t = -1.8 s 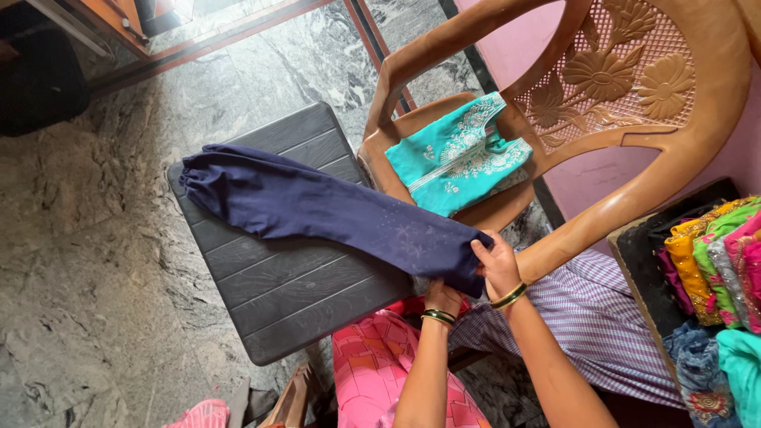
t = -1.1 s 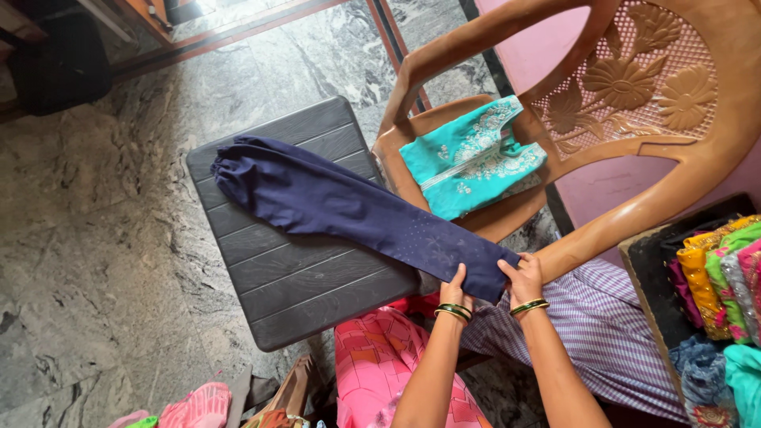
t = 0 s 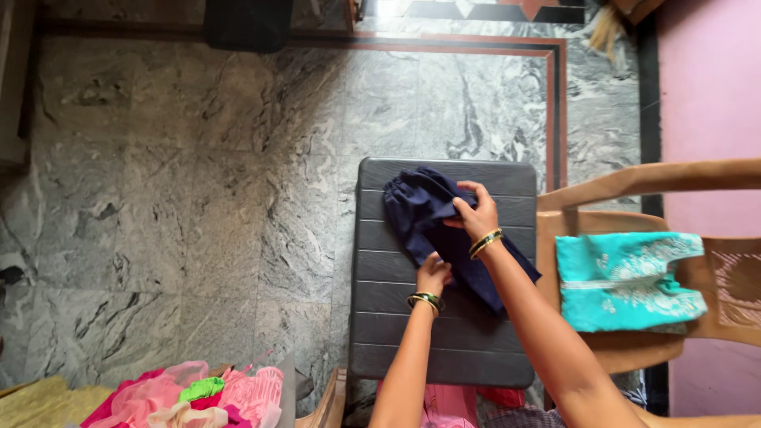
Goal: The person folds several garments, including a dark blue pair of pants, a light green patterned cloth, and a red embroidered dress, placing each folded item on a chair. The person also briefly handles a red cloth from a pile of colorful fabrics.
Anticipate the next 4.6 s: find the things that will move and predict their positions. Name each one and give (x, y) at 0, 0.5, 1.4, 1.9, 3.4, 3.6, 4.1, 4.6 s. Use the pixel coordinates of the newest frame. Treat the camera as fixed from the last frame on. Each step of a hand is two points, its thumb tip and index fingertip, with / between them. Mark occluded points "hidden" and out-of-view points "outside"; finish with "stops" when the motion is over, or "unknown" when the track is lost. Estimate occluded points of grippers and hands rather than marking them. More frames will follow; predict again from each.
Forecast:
dark blue pants: (449, 235) (454, 232) (431, 215) (434, 214) (444, 235) (445, 234) (441, 239) (447, 243)
left hand: (451, 262)/(444, 248) (414, 247)/(408, 231) (445, 265)/(430, 256) (421, 224)/(407, 220) (462, 290)/(462, 267) (465, 271)/(445, 245) (420, 236)/(407, 229) (436, 240)/(411, 229)
right hand: (455, 200)/(460, 184) (517, 260)/(541, 252) (455, 212)/(456, 211) (460, 229)/(460, 224) (482, 246)/(488, 249) (459, 204)/(461, 206) (443, 203)/(452, 187) (442, 214)/(440, 203)

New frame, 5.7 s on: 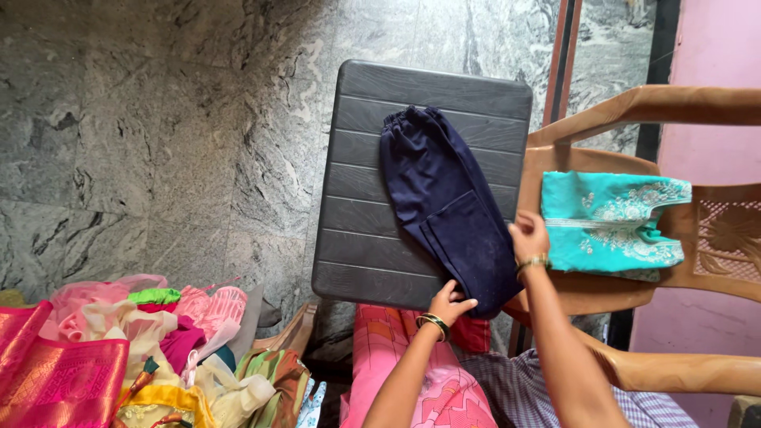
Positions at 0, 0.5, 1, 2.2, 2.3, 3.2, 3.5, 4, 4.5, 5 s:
dark blue pants: (452, 208) (451, 203) (431, 165) (447, 191) (447, 190) (464, 105) (471, 128) (442, 200) (467, 224) (580, 373)
left hand: (474, 300)/(465, 280) (433, 274)/(452, 229) (436, 224)/(426, 227) (421, 167)/(409, 148) (420, 163)/(410, 150) (412, 133)/(420, 139) (406, 128)/(436, 147) (421, 207)/(409, 195) (442, 238)/(447, 214) (532, 366)/(556, 334)
right hand: (508, 225)/(521, 211) (502, 281)/(525, 275) (473, 145)/(498, 129) (486, 223)/(460, 227) (486, 224)/(459, 228) (486, 125)/(492, 113) (453, 185)/(448, 162) (455, 220)/(484, 207) (482, 231)/(485, 222) (588, 390)/(608, 367)

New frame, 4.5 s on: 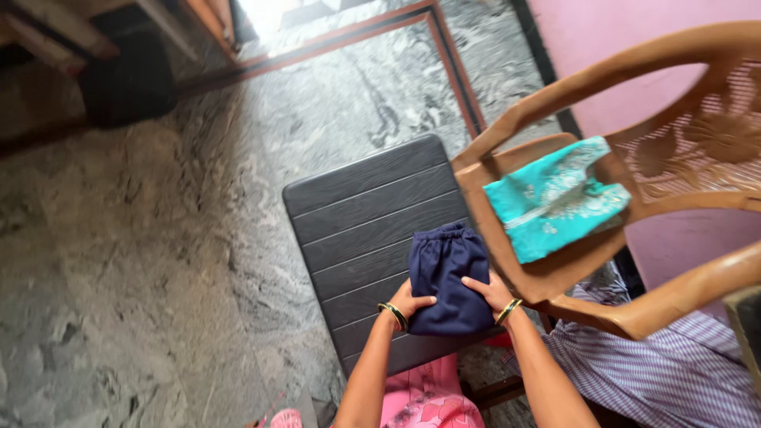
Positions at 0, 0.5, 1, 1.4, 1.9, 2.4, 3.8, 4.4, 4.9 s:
dark blue pants: (449, 281) (604, 377) outside outside outside outside hidden hidden hidden
left hand: (435, 301)/(430, 274) (563, 385)/(569, 344) outside/(743, 426) outside outside outside outside/(442, 411) (475, 415)/(444, 398) (467, 422)/(446, 404)
right hand: (465, 280)/(464, 268) (619, 388)/(626, 354) outside outside outside outside (533, 391)/(539, 363) (490, 411)/(469, 391) (475, 419)/(453, 399)

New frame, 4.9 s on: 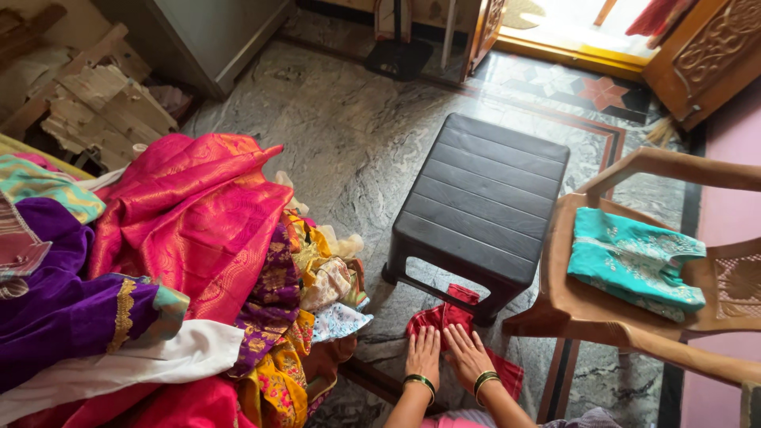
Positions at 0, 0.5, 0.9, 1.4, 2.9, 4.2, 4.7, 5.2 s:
left hand: (438, 356)/(437, 322) (447, 359)/(444, 329) (452, 358)/(448, 328) (447, 361)/(441, 329) outside outside outside/(52, 418) outside
right hand: (446, 357)/(445, 326) (446, 363)/(443, 330) (448, 362)/(444, 329) (444, 365)/(438, 332) outside/(281, 421) outside outside outside

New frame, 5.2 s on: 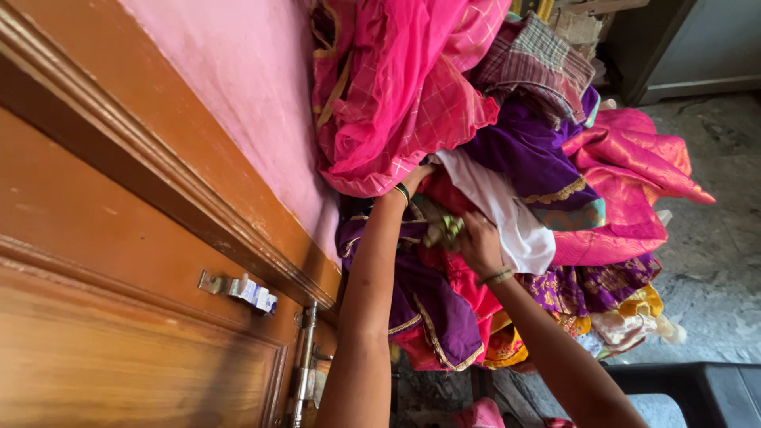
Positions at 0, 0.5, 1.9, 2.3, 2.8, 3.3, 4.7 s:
light green patterned shorts: (442, 226) (525, 293) outside (737, 396) (751, 402) outside outside
left hand: (437, 167)/(419, 117) (444, 160)/(435, 141) (665, 391)/(669, 376) (665, 372)/(665, 346) (725, 403)/(716, 394) outside outside
right hand: (464, 231)/(463, 224) (546, 333)/(550, 331) outside (724, 427)/(724, 423) (713, 405)/(737, 407) outside outside

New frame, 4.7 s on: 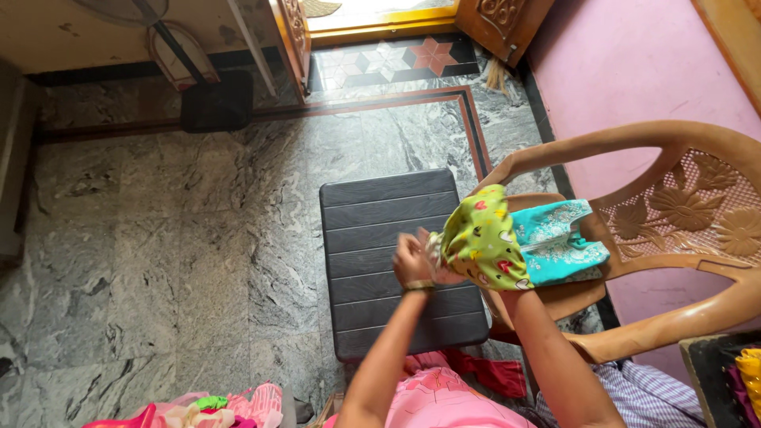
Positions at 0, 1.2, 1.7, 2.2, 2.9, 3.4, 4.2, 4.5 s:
light green patterned shorts: (482, 241) (495, 258) (545, 323) (478, 253) (493, 271) (486, 207) (421, 250) (421, 250)
left hand: (424, 229)/(417, 244) (428, 208)/(443, 211) (610, 397)/(591, 398) (463, 201)/(467, 206) (486, 255)/(475, 249) (435, 164)/(428, 170) (390, 337)/(393, 334) (410, 338)/(406, 305)
right hand: (478, 237)/(472, 233) (626, 289)/(619, 279) (479, 260)/(469, 249) (515, 302)/(515, 291) (524, 239)/(522, 233) (561, 177)/(560, 179) (470, 338)/(456, 324) (471, 323)/(465, 314)

